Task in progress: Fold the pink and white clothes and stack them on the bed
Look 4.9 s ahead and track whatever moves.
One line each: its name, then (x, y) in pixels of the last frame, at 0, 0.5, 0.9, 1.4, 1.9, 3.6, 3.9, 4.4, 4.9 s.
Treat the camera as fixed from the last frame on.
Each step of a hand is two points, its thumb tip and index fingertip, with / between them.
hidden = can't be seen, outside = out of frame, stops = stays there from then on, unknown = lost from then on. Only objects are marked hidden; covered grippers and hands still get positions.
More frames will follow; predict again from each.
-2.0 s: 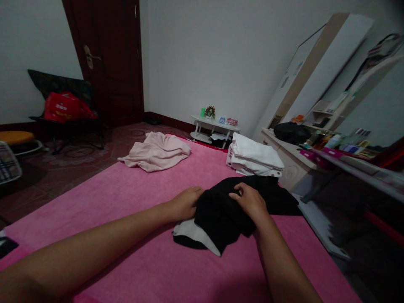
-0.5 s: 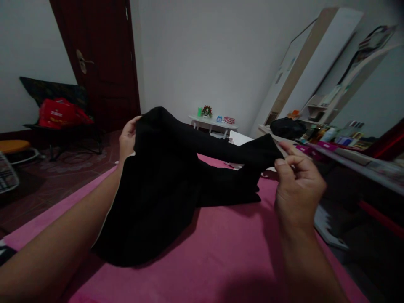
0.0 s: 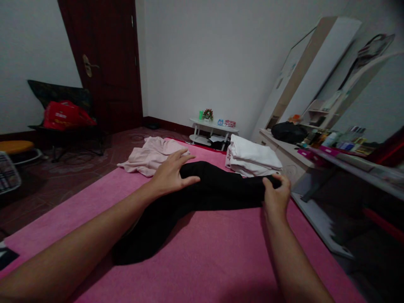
black long-sleeved top: (186, 195) (179, 216) (179, 192) (186, 210) (185, 221) (177, 235) (188, 222) (166, 148) (158, 142)
left hand: (196, 178)/(196, 157) (183, 201)/(187, 202) (174, 171)/(176, 165) (186, 228)/(190, 225) (183, 198)/(186, 183) (148, 224)/(153, 216) (153, 226)/(159, 210) (145, 144)/(145, 139) (158, 165)/(164, 156)
right hand: (268, 179)/(274, 174) (241, 199)/(237, 196) (226, 172)/(217, 163) (222, 204)/(212, 205) (217, 189)/(216, 175) unknown

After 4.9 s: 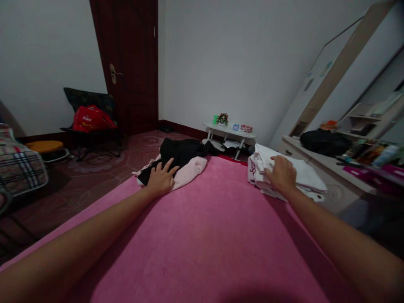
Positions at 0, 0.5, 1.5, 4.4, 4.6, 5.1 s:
white garment: (290, 167) (288, 168) (203, 217) hidden (179, 161) (181, 161)
white long-sleeved top: (268, 180) (268, 180) (268, 180) (268, 180) (268, 180) (281, 170)
left hand: (173, 179)/(179, 168) (173, 178)/(179, 166) (199, 219)/(201, 213) unknown
right hand: (266, 167)/(271, 159) (280, 176)/(283, 179) (236, 210)/(226, 187) (240, 142)/(249, 128) (255, 164)/(261, 152) (286, 182)/(290, 181)

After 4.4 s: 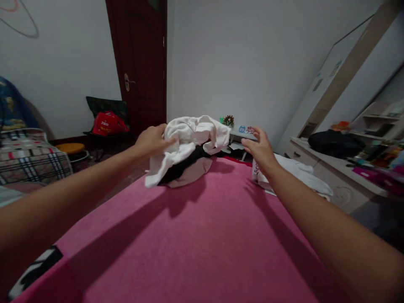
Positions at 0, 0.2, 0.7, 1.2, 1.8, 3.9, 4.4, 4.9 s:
white long-sleeved top: (297, 173) (297, 173) (283, 169) (257, 185) (189, 227) (219, 298) (200, 258) (162, 247)
right hand: (241, 142)/(249, 129) (256, 163)/(263, 152) (289, 181)/(293, 180) unknown

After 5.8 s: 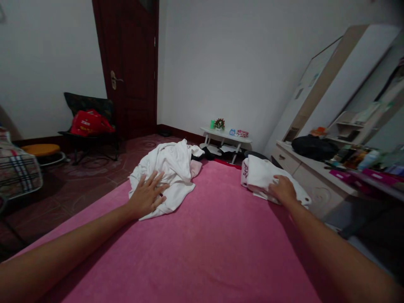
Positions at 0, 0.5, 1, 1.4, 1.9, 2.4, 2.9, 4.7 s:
white top with brown patch: (268, 174) (269, 177) hidden (206, 241) (221, 235) (211, 276) (210, 270) (200, 302)
left hand: (167, 197)/(170, 186) (166, 196)/(171, 186) (161, 192)/(166, 183) (160, 179)/(166, 178) (192, 268)/(207, 264) outside (178, 231)/(188, 209) outside/(171, 233)
right hand: (270, 183)/(274, 177) (279, 188)/(279, 191) (250, 188)/(247, 194) (251, 216)/(248, 218) (261, 243)/(265, 246) (245, 207)/(239, 199) outside/(285, 299) outside/(245, 281)

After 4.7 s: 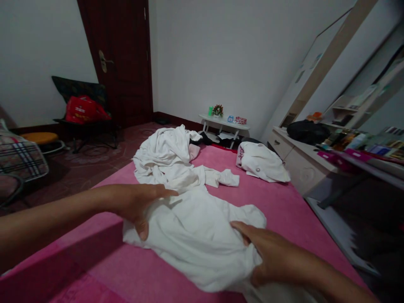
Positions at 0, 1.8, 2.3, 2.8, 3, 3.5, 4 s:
white top with brown patch: (199, 231) (168, 145) stops
white buttoned cardigan: (263, 162) (263, 162) (259, 158) (254, 148) (245, 134) (202, 193) (220, 198)
left hand: (142, 239)/(174, 198) (166, 167)/(166, 151) (166, 166)/(166, 151) (164, 166)/(164, 151) (155, 158)/(154, 146) (188, 185)/(193, 173) (189, 233)/(199, 229)

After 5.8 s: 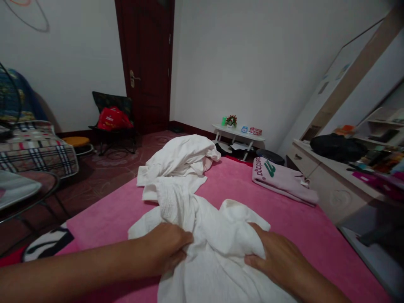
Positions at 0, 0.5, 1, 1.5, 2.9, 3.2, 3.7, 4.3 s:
white buttoned cardigan: (211, 244) (211, 165) (191, 151) (191, 153) (187, 151) (188, 153) (184, 157) (184, 157)
pale pink lettered sweatshirt: (283, 179) (283, 179) (283, 179) (283, 179) (300, 172) (277, 186) (248, 205) (247, 204)
left hand: (179, 260)/(186, 249) (174, 126)/(171, 125) (183, 164)/(183, 165) (186, 164)/(184, 164) (183, 162)/(178, 164) (182, 156)/(180, 157) (229, 207)/(235, 198) (225, 206)/(229, 200)

